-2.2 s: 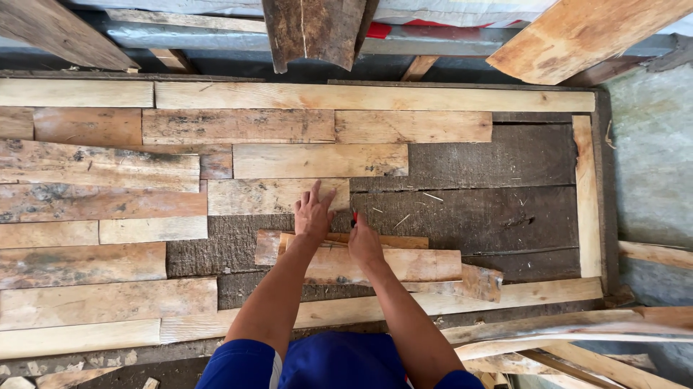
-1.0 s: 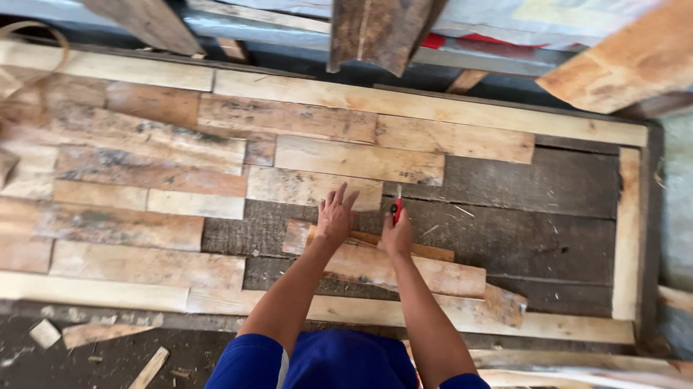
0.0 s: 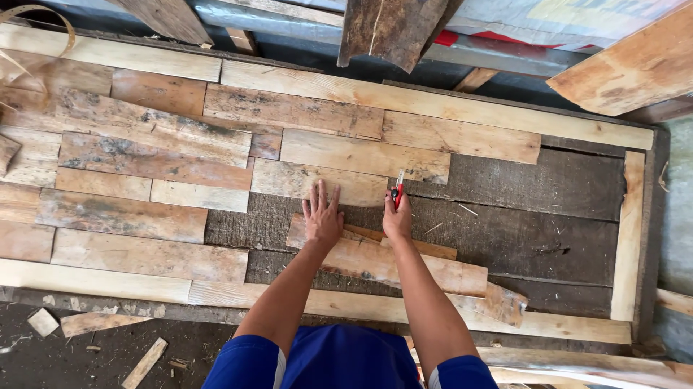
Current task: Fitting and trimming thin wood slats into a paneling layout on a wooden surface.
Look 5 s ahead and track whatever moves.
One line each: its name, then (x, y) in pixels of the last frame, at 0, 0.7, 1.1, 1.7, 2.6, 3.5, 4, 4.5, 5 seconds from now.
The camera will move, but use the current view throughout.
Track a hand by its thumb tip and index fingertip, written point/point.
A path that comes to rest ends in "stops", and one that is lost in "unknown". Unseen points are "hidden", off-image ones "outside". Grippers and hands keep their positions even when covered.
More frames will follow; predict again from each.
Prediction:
red utility knife: (397, 192) (401, 194) (424, 218) (388, 199) (388, 201) (411, 249) (398, 251) (392, 257) (387, 255)
left hand: (340, 212)/(336, 183) (337, 214)/(332, 183) (338, 232)/(331, 209) (336, 209)/(330, 182) (335, 209)/(329, 181) (347, 256)/(333, 225) (337, 252)/(330, 227) (335, 251)/(307, 220) (327, 250)/(310, 230)
right hand: (388, 196)/(392, 189) (393, 199)/(396, 191) (414, 225)/(415, 218) (382, 204)/(387, 197) (380, 206)/(386, 201) (390, 262)/(411, 244) (388, 264)/(404, 245) (380, 284)/(400, 243) (373, 279)/(396, 245)

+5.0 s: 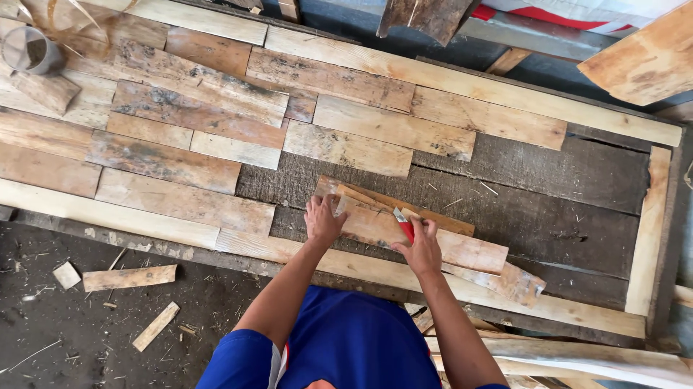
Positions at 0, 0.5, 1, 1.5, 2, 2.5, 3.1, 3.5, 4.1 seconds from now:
red utility knife: (405, 226) (401, 231) (415, 224) (413, 226) (416, 229) (433, 220) (470, 223) (491, 205) (462, 229)
pale pinkish wood slat: (420, 238) (417, 240) (412, 246) (407, 247) (409, 244) (431, 239) (440, 229) (433, 243) (416, 208)
left hand: (347, 216)/(333, 196) (343, 213)/(331, 192) (341, 224)/(328, 184) (340, 227)/(332, 190) (345, 225)/(341, 208) (354, 209)/(350, 195) (433, 229)/(430, 232) (428, 226)/(425, 224) (400, 205)/(403, 203)
right hand: (389, 247)/(414, 217) (382, 256)/(409, 218) (401, 249)/(426, 212) (400, 248)/(423, 226) (402, 244)/(426, 230) (426, 231)/(442, 227) (461, 228)/(461, 227) (475, 209)/(478, 201) (452, 236)/(452, 237)

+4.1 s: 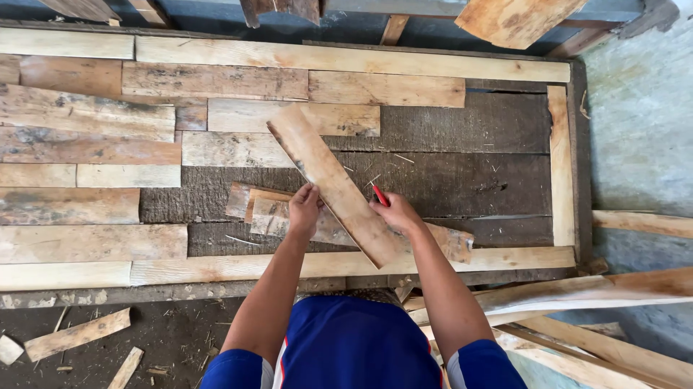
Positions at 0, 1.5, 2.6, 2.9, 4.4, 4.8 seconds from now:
red utility knife: (380, 196) (375, 206) (432, 191) (440, 191) (465, 160) (497, 123)
pale pinkish wood slat: (335, 187) (330, 236) (417, 205) stops
mottled tan wood slat: (325, 225) (353, 214) (393, 175) (396, 174) (456, 133) (487, 79)
left hand: (316, 188)/(320, 186) (331, 213)/(327, 200) (367, 203)/(361, 164) (371, 202)/(363, 162) (461, 133)/(447, 113) (441, 130)/(433, 91)
right hand: (371, 205)/(374, 205) (376, 217)/(382, 210) (425, 191)/(424, 195) (430, 188)/(426, 191) (452, 152)/(455, 157) (484, 112)/(482, 117)

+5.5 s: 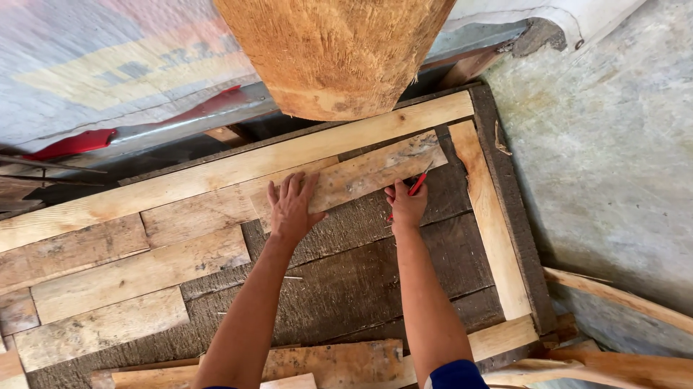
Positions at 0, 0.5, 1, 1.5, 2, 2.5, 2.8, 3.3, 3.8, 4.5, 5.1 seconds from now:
mottled tan wood slat: (350, 179) (360, 177) stops
left hand: (327, 220)/(314, 171) (330, 217)/(319, 173) (328, 215)/(321, 175) (332, 214)/(329, 173) (333, 213)/(327, 173) (332, 210)/(328, 174) (332, 211)/(328, 174) (332, 211)/(329, 175) (332, 210)/(329, 173) (337, 204)/(336, 177) (338, 203)/(336, 177)
right hand: (398, 179)/(407, 179) (403, 179)/(414, 182) (406, 183)/(424, 178) stops

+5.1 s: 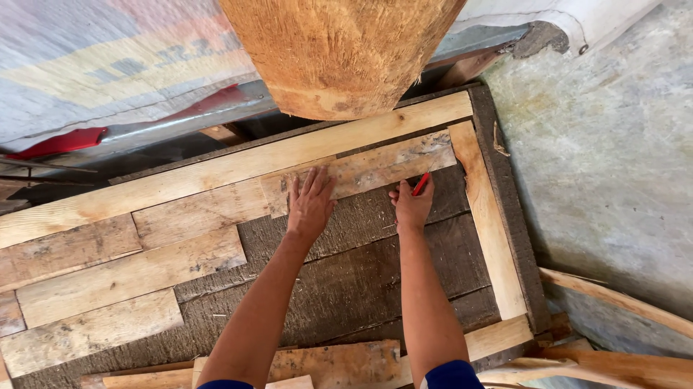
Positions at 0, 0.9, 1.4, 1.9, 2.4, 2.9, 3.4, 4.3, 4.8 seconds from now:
red utility knife: (420, 184) (421, 183) (422, 183) (394, 185) (347, 182) (344, 181) stops
right hand: (403, 182)/(426, 172) (405, 181)/(428, 171) (405, 181)/(426, 171) (384, 188)/(391, 181) (349, 196)/(353, 170) (347, 198)/(351, 171) (347, 198)/(347, 171) (346, 199)/(345, 171) (347, 205)/(347, 176)

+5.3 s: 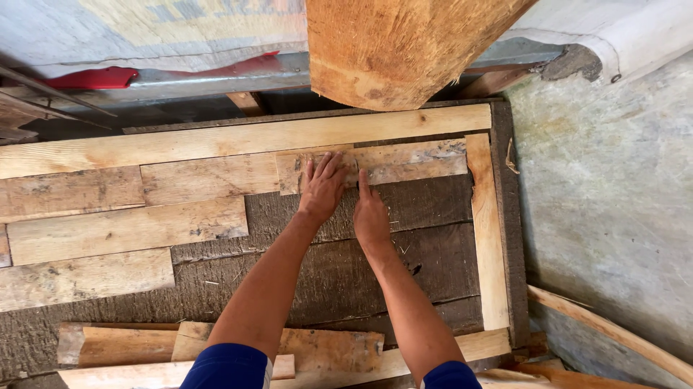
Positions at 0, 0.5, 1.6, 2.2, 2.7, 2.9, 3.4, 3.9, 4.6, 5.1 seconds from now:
red utility knife: (362, 176) (361, 182) (365, 206) (360, 169) (358, 169) (357, 168) (358, 168) (358, 167) (362, 191) (364, 202)
right hand: (360, 197)/(366, 169) (359, 206)/(365, 176) (364, 232)/(369, 201) (361, 187)/(368, 160) (358, 187)/(364, 160) (358, 186)/(364, 160) (359, 187)/(364, 159) (360, 186)/(363, 157) (361, 214)/(367, 183) (365, 223)/(373, 195)

